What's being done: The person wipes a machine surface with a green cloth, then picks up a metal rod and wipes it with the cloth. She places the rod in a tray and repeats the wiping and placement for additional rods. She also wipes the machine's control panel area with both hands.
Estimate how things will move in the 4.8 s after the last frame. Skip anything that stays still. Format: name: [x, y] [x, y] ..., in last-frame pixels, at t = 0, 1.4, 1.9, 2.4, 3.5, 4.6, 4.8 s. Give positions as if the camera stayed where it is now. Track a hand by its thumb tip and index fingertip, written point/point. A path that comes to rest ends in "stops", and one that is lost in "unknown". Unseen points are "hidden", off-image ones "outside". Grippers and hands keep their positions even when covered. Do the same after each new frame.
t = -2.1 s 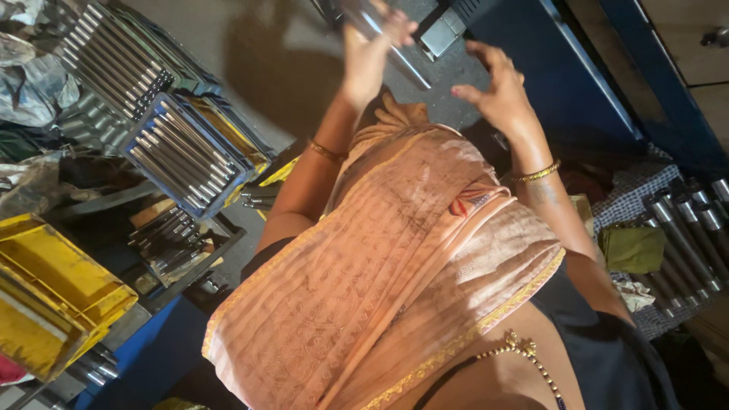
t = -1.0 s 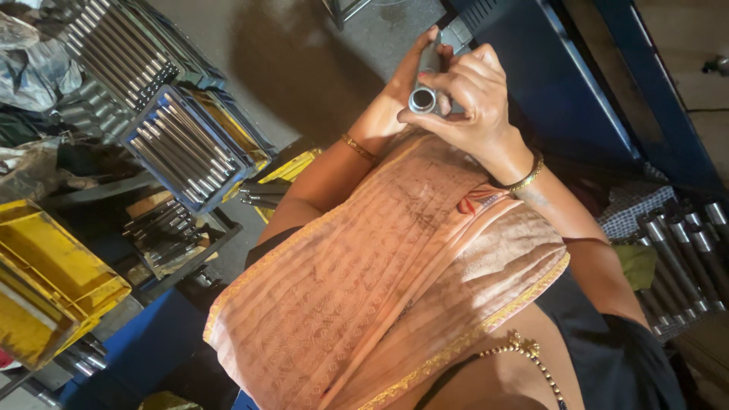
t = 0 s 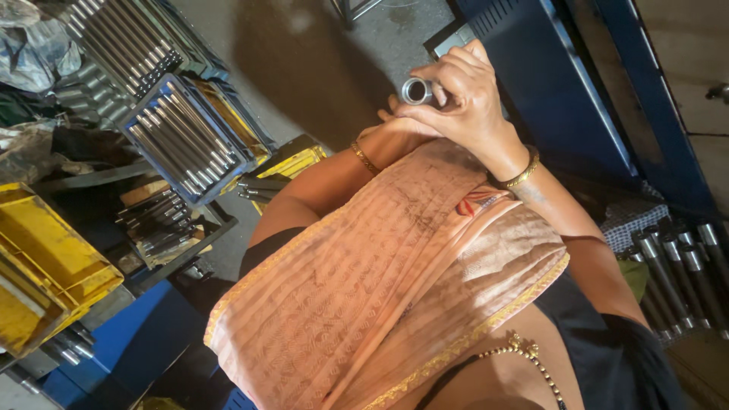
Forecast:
shiny hollow steel rod: [417, 91] [379, 65] [391, 68] [395, 25] outside outside outside
left hand: [423, 65]/[443, 69] [362, 16]/[362, 30] [380, 28]/[385, 32] outside outside outside outside
right hand: [397, 111]/[418, 77] [403, 121]/[393, 98] [403, 137]/[394, 101] [425, 66]/[413, 31] outside outside outside

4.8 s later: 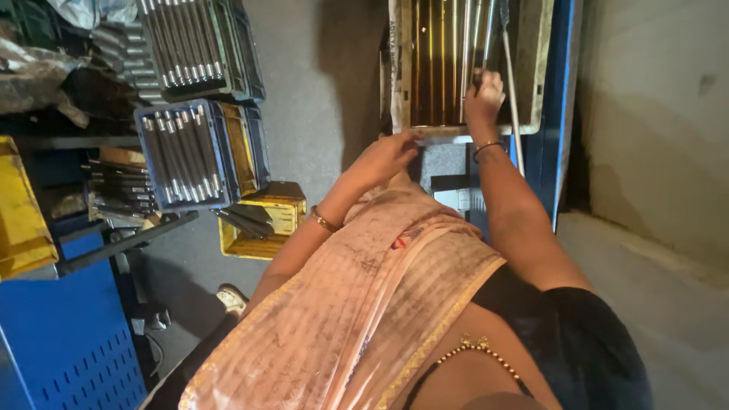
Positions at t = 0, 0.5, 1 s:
left hand: [415, 151]/[419, 136] [414, 159]/[420, 143] [414, 184]/[426, 175]
right hand: [472, 82]/[477, 69] [468, 115]/[468, 102] [488, 168]/[494, 159]

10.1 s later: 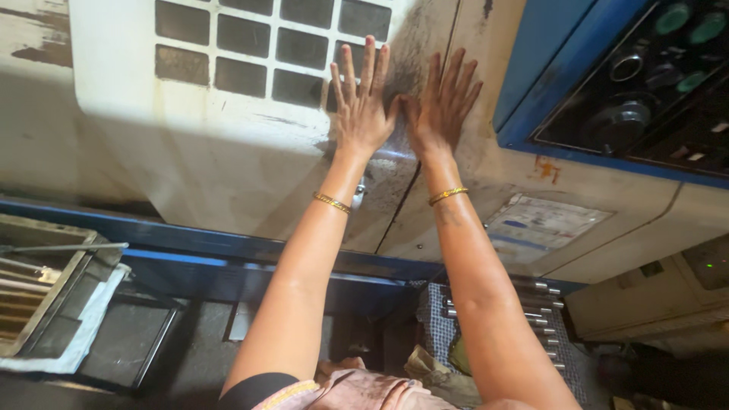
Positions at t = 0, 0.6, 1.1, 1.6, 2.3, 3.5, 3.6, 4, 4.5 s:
left hand: [404, 95]/[383, 46] [401, 96]/[383, 46] [401, 96]/[385, 49] [400, 97]/[388, 57] [401, 96]/[388, 55] [391, 99]/[378, 61] stops
right hand: [403, 95]/[439, 55] [399, 94]/[437, 53] [399, 95]/[421, 61] [399, 94]/[419, 62] [397, 93]/[417, 61] [393, 95]/[413, 68] stops

